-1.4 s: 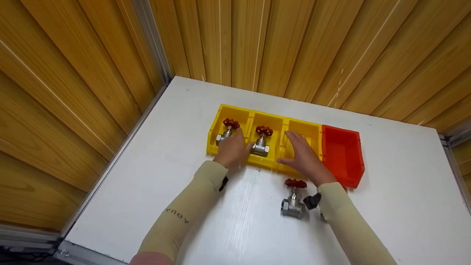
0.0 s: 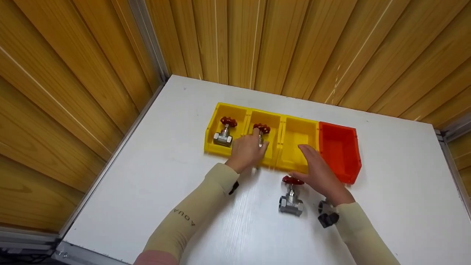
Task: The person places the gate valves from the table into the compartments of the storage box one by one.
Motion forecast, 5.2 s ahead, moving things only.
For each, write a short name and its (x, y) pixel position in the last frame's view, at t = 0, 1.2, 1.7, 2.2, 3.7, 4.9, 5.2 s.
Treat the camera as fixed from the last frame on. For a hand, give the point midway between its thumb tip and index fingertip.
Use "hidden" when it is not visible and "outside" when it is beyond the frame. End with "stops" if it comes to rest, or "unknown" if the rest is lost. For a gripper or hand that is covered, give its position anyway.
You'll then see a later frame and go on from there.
steel gate valve with red handwheel: (291, 198) (291, 198) (291, 198) (291, 198) (293, 197) (296, 185) (296, 180)
left hand: (267, 142) (281, 148) (283, 148) stops
right hand: (296, 161) (298, 189) (297, 196) (297, 198) (299, 198) (302, 184) (302, 181)

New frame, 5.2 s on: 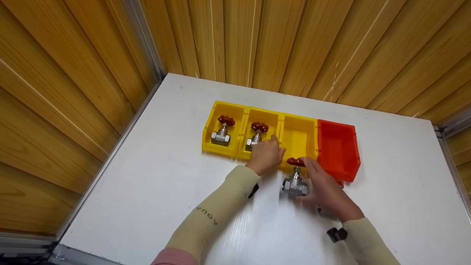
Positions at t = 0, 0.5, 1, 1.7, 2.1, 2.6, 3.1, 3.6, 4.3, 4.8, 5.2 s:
steel gate valve with red handwheel: (295, 180) (296, 174) (297, 169) (297, 163) (297, 159) (298, 155) (298, 149) (298, 146) (296, 144) stops
right hand: (301, 180) (303, 174) (303, 169) (302, 164) (303, 160) (303, 155) (303, 150) (303, 146) (301, 144) stops

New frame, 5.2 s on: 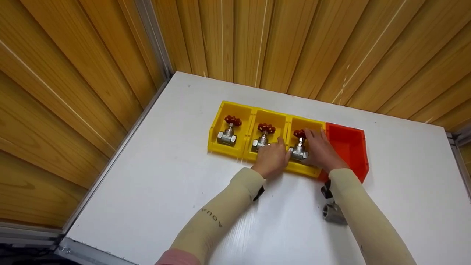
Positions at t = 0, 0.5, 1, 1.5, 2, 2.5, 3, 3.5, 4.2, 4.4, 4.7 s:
left hand: (290, 147) (290, 147) (290, 148) (290, 148) (290, 149) (290, 148) (291, 147) (294, 146) (307, 154) (310, 156) (313, 159)
right hand: (306, 148) (305, 149) (305, 149) (305, 149) (306, 148) (306, 147) (316, 151) (327, 159) (335, 170) (339, 175) (342, 183)

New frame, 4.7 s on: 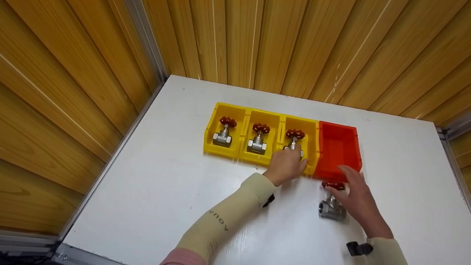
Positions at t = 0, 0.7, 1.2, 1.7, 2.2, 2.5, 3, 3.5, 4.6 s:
left hand: (307, 157) (313, 162) (317, 163) (318, 163) (320, 157) (322, 155) (323, 164) stops
right hand: (336, 179) (333, 193) (334, 200) (339, 203) stops

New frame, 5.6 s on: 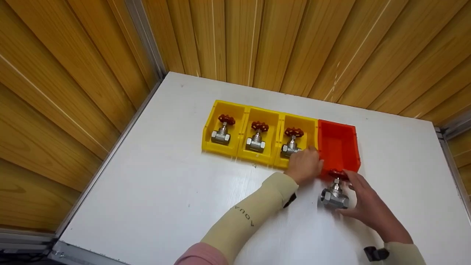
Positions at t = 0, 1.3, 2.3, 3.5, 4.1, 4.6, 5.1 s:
steel gate valve with red handwheel: (335, 191) (345, 167) (341, 159) (337, 154) (332, 153) stops
right hand: (343, 193) (353, 168) (348, 160) (344, 155) (339, 154) stops

